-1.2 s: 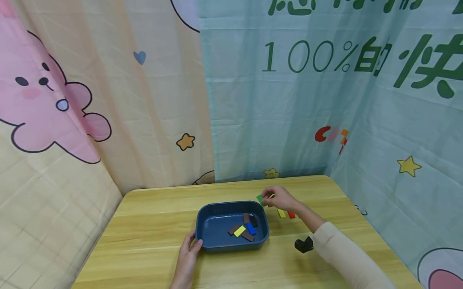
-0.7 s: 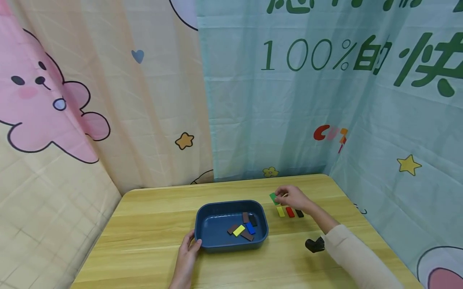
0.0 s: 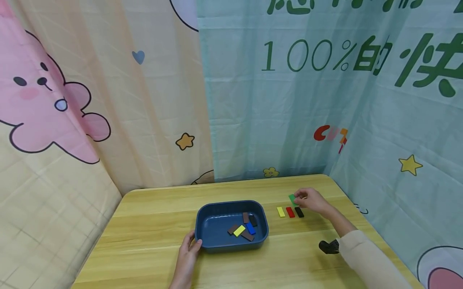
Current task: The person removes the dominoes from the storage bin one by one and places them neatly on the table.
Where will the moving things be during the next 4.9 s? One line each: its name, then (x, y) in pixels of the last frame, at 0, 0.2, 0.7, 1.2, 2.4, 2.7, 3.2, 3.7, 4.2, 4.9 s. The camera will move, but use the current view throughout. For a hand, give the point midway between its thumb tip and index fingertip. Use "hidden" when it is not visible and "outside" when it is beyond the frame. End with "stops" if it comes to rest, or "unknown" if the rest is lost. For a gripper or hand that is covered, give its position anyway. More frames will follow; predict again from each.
green domino: (293, 199) (295, 201) (306, 206) (309, 211) stops
right hand: (293, 201) (296, 202) (307, 207) (310, 210) (302, 206) (295, 203) (281, 199) (270, 200) (258, 202) (238, 217)

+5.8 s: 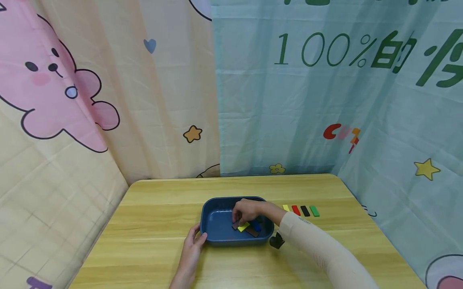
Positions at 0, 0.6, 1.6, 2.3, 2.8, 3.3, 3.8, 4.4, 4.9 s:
brown domino: (236, 225) (236, 225) (236, 213) (243, 202) (254, 200) (268, 202) (278, 208) (288, 218) (291, 225)
right hand: (235, 226) (237, 226) (237, 215) (244, 207) (255, 204) (268, 205) (277, 210) (288, 221) (291, 227)

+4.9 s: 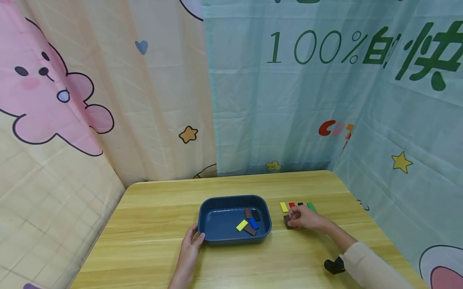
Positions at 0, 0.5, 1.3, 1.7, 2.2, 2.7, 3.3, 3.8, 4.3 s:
right hand: (288, 223) (289, 225) (288, 225) (288, 223) (282, 215) (274, 208) (259, 208) (247, 209) (238, 216)

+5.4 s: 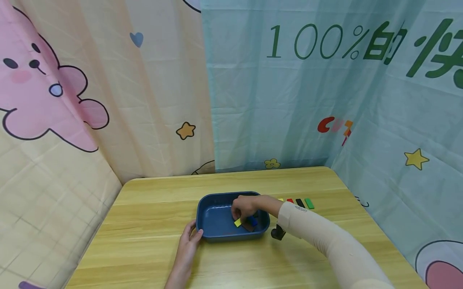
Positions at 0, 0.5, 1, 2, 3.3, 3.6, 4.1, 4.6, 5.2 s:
yellow domino: (239, 222) (238, 222) (233, 215) (245, 203) (287, 204) (294, 215) (298, 221) stops
right hand: (237, 223) (237, 223) (233, 217) (245, 206) (287, 208) (294, 216) (298, 222) (298, 222) (289, 211)

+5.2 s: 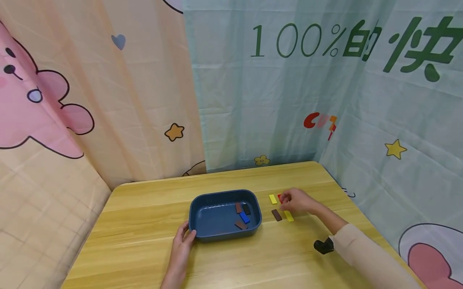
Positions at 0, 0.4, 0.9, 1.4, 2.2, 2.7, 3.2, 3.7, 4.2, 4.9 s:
brown domino: (240, 225) (240, 225) (240, 225) (240, 225) (239, 224) (236, 218) (237, 210) (246, 206) (260, 204) (283, 207)
right hand: (280, 206) (267, 201) (250, 201) (236, 209) (236, 227) (234, 221) (233, 213) (241, 206) (254, 202) (279, 204)

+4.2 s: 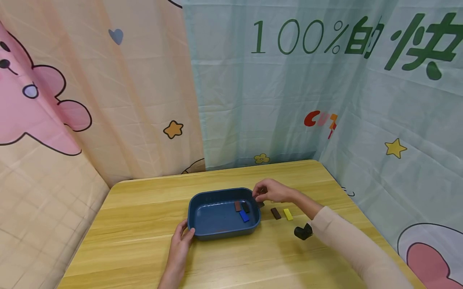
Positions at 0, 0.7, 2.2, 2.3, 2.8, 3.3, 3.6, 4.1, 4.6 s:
brown domino: (260, 202) (283, 206) (299, 211) (299, 211) (298, 210) (298, 210) (298, 210) hidden hidden
right hand: (253, 200) (279, 203) (294, 209) (294, 209) (289, 202) (269, 197) (254, 197) (237, 207) (240, 214)

